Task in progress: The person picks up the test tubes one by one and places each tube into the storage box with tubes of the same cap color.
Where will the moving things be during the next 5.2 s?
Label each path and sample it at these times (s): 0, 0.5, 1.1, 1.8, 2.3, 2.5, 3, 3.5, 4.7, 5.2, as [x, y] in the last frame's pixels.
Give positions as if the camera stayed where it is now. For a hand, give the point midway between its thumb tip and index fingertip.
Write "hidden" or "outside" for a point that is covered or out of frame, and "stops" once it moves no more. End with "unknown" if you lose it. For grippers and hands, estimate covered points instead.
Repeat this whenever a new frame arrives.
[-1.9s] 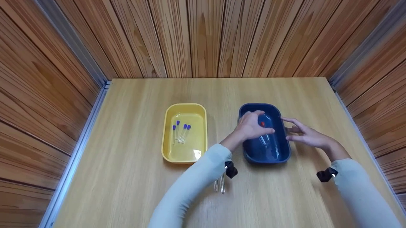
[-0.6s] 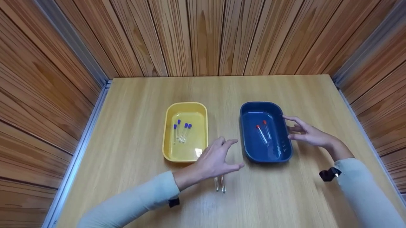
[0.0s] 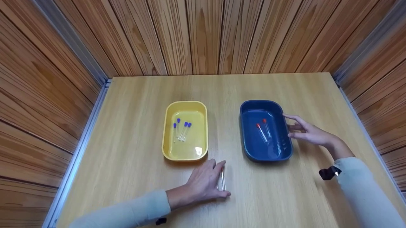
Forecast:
clear test tube with red cap: [223, 179] [223, 179] [222, 178] [228, 173] [233, 163] [237, 154] [247, 144] [262, 138] [272, 123] [274, 123]
left hand: [231, 178] [227, 179] [227, 180] [233, 175] [238, 164] [241, 156] [252, 144] [266, 137] [276, 123] [278, 124]

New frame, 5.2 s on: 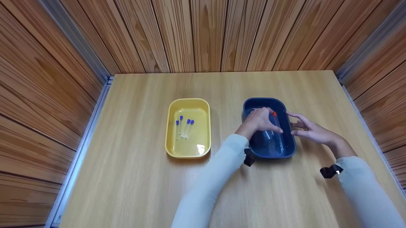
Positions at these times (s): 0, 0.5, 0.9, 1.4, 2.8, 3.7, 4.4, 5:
clear test tube with red cap: [277, 121] [275, 125] [275, 125] [275, 127] [277, 130] stops
left hand: [281, 122] [280, 129] [280, 127] [280, 129] [281, 124] [279, 130] [266, 141] [255, 158]

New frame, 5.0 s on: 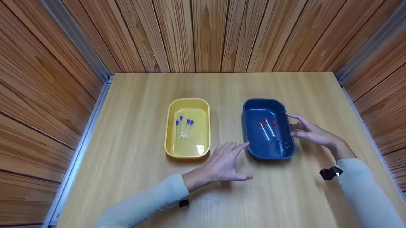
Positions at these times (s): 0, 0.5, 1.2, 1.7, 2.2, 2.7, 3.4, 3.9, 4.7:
clear test tube with red cap: [219, 184] [219, 184] [219, 184] [219, 184] [219, 172] [222, 173] [236, 166] [246, 152] [262, 134]
left hand: [254, 159] [235, 172] [222, 175] [221, 175] [221, 175] [225, 175] [237, 168] [244, 152] [260, 133]

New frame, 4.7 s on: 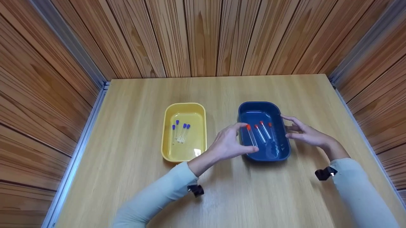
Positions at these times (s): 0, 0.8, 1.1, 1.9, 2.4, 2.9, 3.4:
clear test tube with red cap: [252, 136] [266, 124] [268, 121] [267, 125] [263, 125] stops
left hand: [255, 136] [268, 123] [271, 120] [270, 124] [268, 126] [267, 129] [265, 130]

